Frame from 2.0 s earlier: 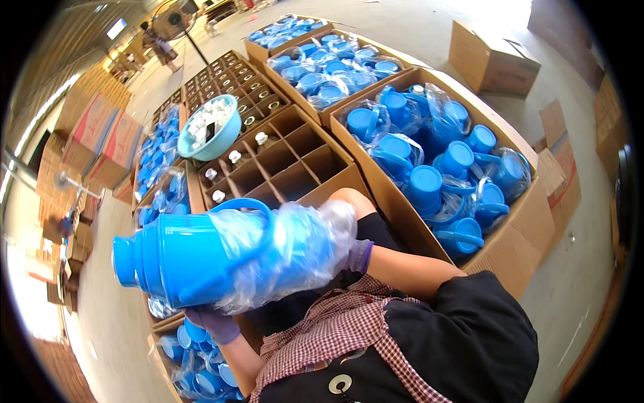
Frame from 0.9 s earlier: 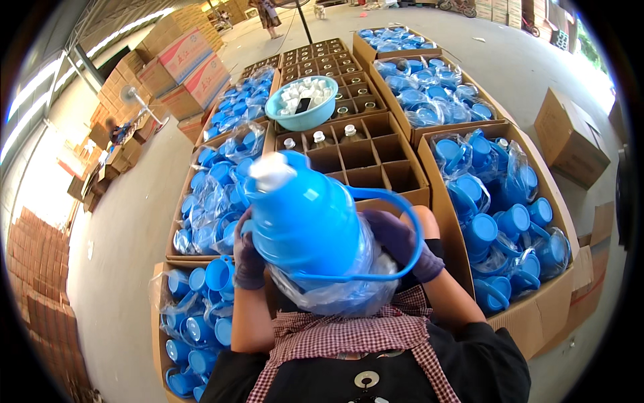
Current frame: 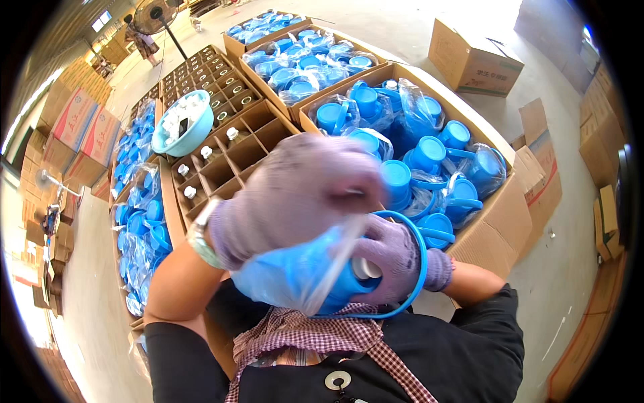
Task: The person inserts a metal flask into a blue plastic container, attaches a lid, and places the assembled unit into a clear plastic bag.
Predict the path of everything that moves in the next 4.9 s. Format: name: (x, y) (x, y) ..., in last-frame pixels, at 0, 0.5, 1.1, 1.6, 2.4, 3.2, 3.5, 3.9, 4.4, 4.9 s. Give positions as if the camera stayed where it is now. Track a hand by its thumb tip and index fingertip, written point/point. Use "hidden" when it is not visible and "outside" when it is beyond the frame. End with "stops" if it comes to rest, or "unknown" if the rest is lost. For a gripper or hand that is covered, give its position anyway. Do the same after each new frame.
blue thermos with white stopper: (312, 274) (425, 114) (388, 123) hidden hidden (393, 129) stops
clear plastic bag: (302, 272) (437, 110) (391, 129) hidden hidden hidden hidden hidden hidden hidden
blue thermos body with handle: (368, 107) (368, 107) (368, 107) (359, 101) (361, 104) (289, 57) (147, 222) (253, 272) (218, 289) (253, 257)
blue thermos shoulder lid: hidden hidden hidden hidden hidden hidden hidden (238, 216) (218, 243) (217, 208)
clear plastic bag: hidden hidden hidden (362, 113) (365, 116) (314, 63) (201, 185) (254, 259) (234, 282) (278, 278)
left hand: (365, 220)/(366, 213) (278, 254)/(283, 239) (237, 260)/(233, 250) (244, 247)/(239, 237) (250, 246)/(247, 235) (242, 246)/(237, 234) (235, 270)/(168, 203) (261, 257)/(253, 239) (242, 271)/(216, 243) (272, 296)/(259, 273)
right hand: (356, 301)/(330, 253) (482, 147)/(502, 133) (381, 127)/(400, 121) (358, 110)/(358, 83) (348, 91)/(358, 93) (319, 34)/(311, 37) (185, 93)/(182, 93) (237, 259)/(218, 241) (245, 317)/(240, 294) (288, 318)/(274, 311)

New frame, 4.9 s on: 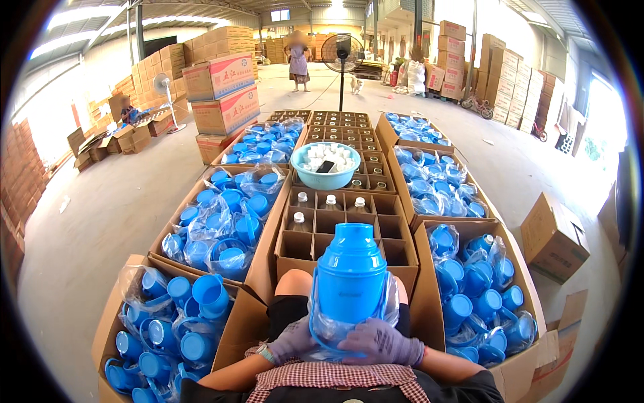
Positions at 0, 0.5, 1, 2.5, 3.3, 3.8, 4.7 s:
blue thermos body with handle: (350, 300) (351, 296) (350, 283) (351, 276) (345, 274) stops
blue thermos shoulder lid: (353, 250) (355, 248) (355, 242) (350, 236) (345, 231) (348, 238) (305, 206)
clear plastic bag: (347, 327) (347, 326) (349, 302) stops
left hand: (332, 337)/(330, 315) (327, 239)/(335, 233) (336, 233)/(349, 237) (328, 275)/(340, 251) (317, 250)/(327, 240) (316, 253)/(322, 254) (280, 201)/(294, 193)
right hand: (347, 358)/(340, 347) (368, 346)/(350, 343) (389, 249)/(377, 242) (380, 257)/(375, 251) (385, 252)/(377, 236) (380, 250)/(373, 243) (340, 180)/(326, 179)

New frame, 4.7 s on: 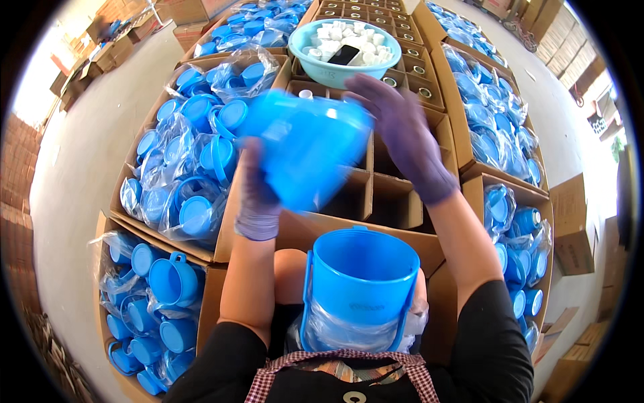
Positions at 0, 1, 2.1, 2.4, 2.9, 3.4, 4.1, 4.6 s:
blue thermos body with handle: (360, 292) (360, 292) (360, 292) (360, 292) (365, 319) (364, 320) (367, 311) (371, 341)
blue thermos shoulder lid: (304, 144) (207, 176) (370, 161) (385, 213) (394, 234) (391, 239) (395, 235) (411, 276)
clear plastic bag: (357, 330) (357, 330) (357, 330) (357, 330) (357, 330) (357, 330) (357, 330) (367, 377)
silver flask with white stopper: hidden (368, 64) (391, 249) (386, 272) hidden hidden hidden hidden
left hand: (245, 148)/(284, 112) (206, 148)/(230, 108) (326, 114)/(381, 125) (359, 167)/(396, 184) (377, 205)/(394, 186) (385, 233)/(374, 194) (395, 245)/(375, 194) (380, 232)/(401, 213)
right hand: (386, 101)/(352, 88) outside (413, 239)/(404, 215) (463, 212)/(452, 192) (416, 239)/(401, 193) (412, 252)/(404, 190) (441, 241)/(404, 183) (432, 345)/(457, 293)

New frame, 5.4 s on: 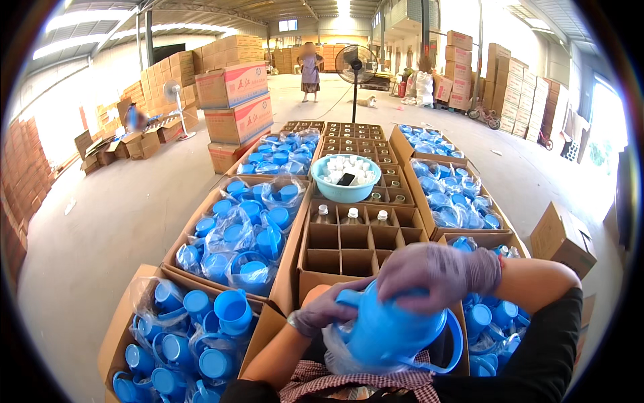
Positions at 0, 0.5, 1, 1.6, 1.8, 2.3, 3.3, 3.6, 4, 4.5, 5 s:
blue thermos body with handle: (387, 334) (389, 332) (401, 326) (376, 331) (388, 327) (403, 321) (366, 317) (349, 314) (361, 310) (353, 278) (371, 269)
blue thermos shoulder lid: (408, 294) (421, 280) (431, 285) (405, 294) (414, 278) (426, 278) (340, 252) (310, 268) (317, 257) (286, 249) (284, 238)
clear plastic bag: (357, 358) (364, 362) (366, 333) (349, 358) (358, 361) (364, 340) (384, 343) (361, 341) (385, 335) (346, 277) (379, 279)
left hand: (360, 317)/(380, 282) (390, 314)/(386, 277) (407, 326)/(389, 282) (369, 325)/(376, 276) (387, 315)/(380, 276) (400, 312)/(381, 280) (314, 293)/(316, 278) (284, 297)/(305, 292) (310, 307)/(308, 290) (269, 287)/(289, 271) (274, 289)/(293, 280)
right hand: (407, 302)/(391, 290) (416, 286)/(405, 263) (422, 279)/(417, 261) (408, 300)/(384, 268) (415, 283)/(405, 259) (416, 265)/(412, 254) (462, 258)/(474, 227) (383, 315)/(373, 297) (362, 300)/(360, 273) (411, 302)/(411, 298) (409, 292)/(415, 270)

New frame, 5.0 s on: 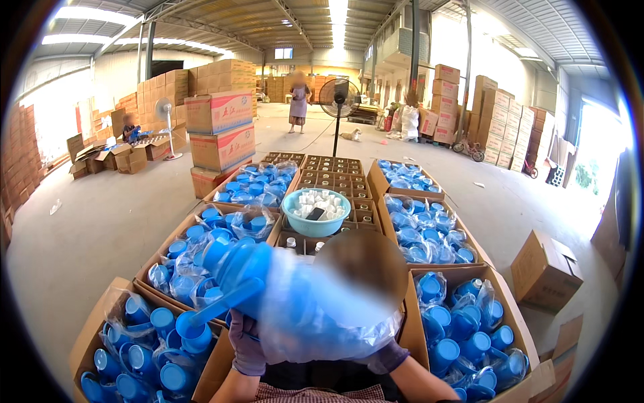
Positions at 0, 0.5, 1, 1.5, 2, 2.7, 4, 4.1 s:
blue thermos body with handle: (317, 302) (325, 318) (305, 332) (335, 331) (421, 352) (474, 287) (460, 262) (463, 264)
blue thermos shoulder lid: (236, 267) (250, 268) (234, 284) (328, 310) (453, 361) (497, 303) hidden hidden
clear plastic bag: (322, 312) (329, 319) (339, 344) (348, 357) (414, 348) (474, 293) (459, 267) (462, 268)
left hand: (227, 312)/(245, 306) (235, 316)/(249, 299) (214, 314)/(232, 304) (280, 350)/(289, 314) (371, 357)/(378, 343) (450, 374)/(472, 355) (454, 237)/(454, 235) (455, 240)/(455, 239)
right hand: (356, 327)/(364, 306) (363, 335)/(366, 317) (354, 348)/(341, 340) (389, 333)/(380, 324) (434, 402)/(433, 375) (445, 363)/(444, 353) (472, 289)/(469, 290) (474, 290)/(469, 291)

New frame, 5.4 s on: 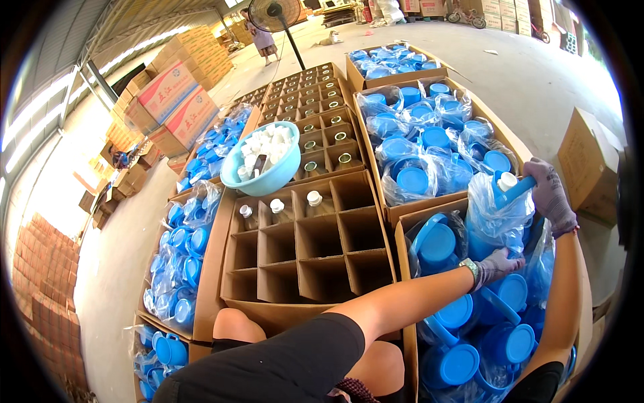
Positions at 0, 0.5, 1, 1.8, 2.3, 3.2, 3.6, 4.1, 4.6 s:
blue thermos body with handle: (495, 230) (484, 252) (484, 252) hidden hidden hidden hidden hidden hidden
blue thermos shoulder lid: (506, 191) (493, 233) (493, 233) hidden hidden hidden hidden hidden hidden
clear plastic bag: (497, 220) (483, 255) (483, 255) hidden hidden hidden hidden hidden hidden
blue thermos shell with lid: (436, 245) (436, 245) (443, 248) (433, 242) (441, 243) (441, 251) hidden (232, 392) (247, 371)
clear plastic bag: (438, 247) (438, 247) (432, 257) (421, 249) (426, 254) (442, 246) hidden outside outside
left hand: (522, 260)/(516, 250) (452, 328)/(468, 308) (305, 290)/(311, 279) (272, 288)/(280, 277) (268, 287)/(276, 277) (265, 284)/(273, 274) (250, 302)/(249, 277) outside/(260, 370) (202, 305)/(215, 288)
right hand: (536, 183)/(527, 176) (524, 261)/(520, 263) (434, 244)/(435, 229) (441, 254)/(444, 224) (460, 244)/(468, 212) (429, 230)/(440, 230) unknown

